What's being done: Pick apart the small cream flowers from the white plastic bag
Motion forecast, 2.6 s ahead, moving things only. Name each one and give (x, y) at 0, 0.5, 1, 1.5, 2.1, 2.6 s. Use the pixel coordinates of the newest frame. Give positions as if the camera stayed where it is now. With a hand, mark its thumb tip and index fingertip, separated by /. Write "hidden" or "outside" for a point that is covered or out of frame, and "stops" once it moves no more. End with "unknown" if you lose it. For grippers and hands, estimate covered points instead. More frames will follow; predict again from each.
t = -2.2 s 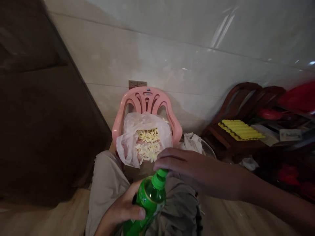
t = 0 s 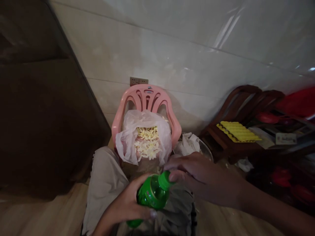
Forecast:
green plastic bottle: (149, 197) (147, 196) (148, 189) (150, 179) (144, 181) (131, 176)
left hand: (155, 217)/(160, 177) (154, 215)/(158, 176) (151, 205)/(156, 171) (154, 194)/(155, 167) (150, 196)/(150, 170) (135, 183)/(133, 164)
right hand: (167, 172)/(172, 181) (171, 185)/(160, 178) (165, 181)/(170, 182) (164, 166)/(170, 178) (156, 164)/(160, 176) (141, 160)/(141, 169)

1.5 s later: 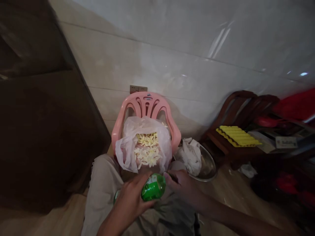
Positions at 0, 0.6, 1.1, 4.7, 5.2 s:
green plastic bottle: (151, 188) (145, 190) (129, 182) (74, 213) (78, 212)
left hand: (154, 203)/(155, 175) (150, 206)/(150, 179) (135, 193)/(133, 172) (85, 213)/(77, 214) unknown
right hand: (164, 173)/(171, 186) (156, 172)/(160, 184) (141, 168)/(141, 177) (148, 143)/(151, 143) unknown

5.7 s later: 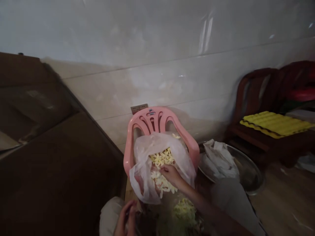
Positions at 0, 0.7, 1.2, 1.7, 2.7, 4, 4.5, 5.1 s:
small cream flower: hidden (169, 198) (175, 201) (168, 200) (172, 200) stops
left hand: (138, 204)/(139, 197) (166, 186)/(170, 186) (171, 186)/(176, 189) (164, 188)/(169, 187) (170, 189)/(173, 187) (171, 188)/(174, 186) stops
right hand: (160, 169)/(160, 173) (169, 191)/(169, 199) (172, 190)/(171, 196) (166, 193)/(167, 200) (171, 190)/(176, 209) stops

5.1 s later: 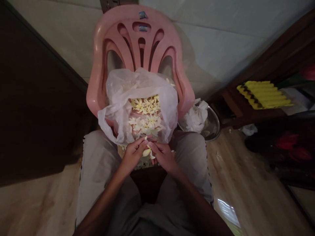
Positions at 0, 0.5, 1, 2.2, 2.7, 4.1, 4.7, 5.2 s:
small cream flower: (149, 151) (149, 150) (150, 151) (148, 148) (142, 140) stops
left hand: (148, 141)/(152, 135) (148, 142)/(152, 136) (149, 143)/(152, 135) (147, 139)/(151, 136) (140, 135)/(142, 135) (148, 139)/(147, 138) (143, 137)/(142, 134) (146, 140)/(146, 138)
right hand: (150, 142)/(152, 157) (151, 142)/(151, 157) (150, 142)/(152, 156) (148, 142)/(147, 150) (147, 143)/(143, 142) (152, 139)/(151, 152) (147, 144)/(145, 141) (150, 144)/(147, 148)

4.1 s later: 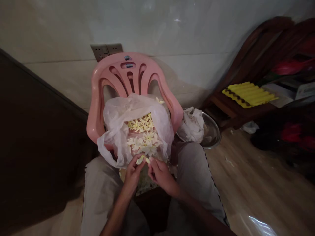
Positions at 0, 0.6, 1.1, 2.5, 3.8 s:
right hand: (150, 158)/(151, 171) (145, 163)/(144, 160) (148, 163)/(147, 167) (155, 155)/(157, 165) (145, 165)/(143, 161)

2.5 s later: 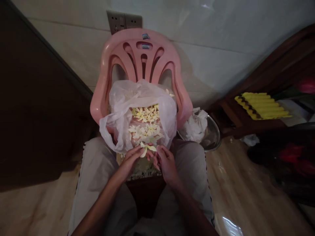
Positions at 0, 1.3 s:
right hand: (157, 147)/(156, 157) (143, 154)/(142, 150)

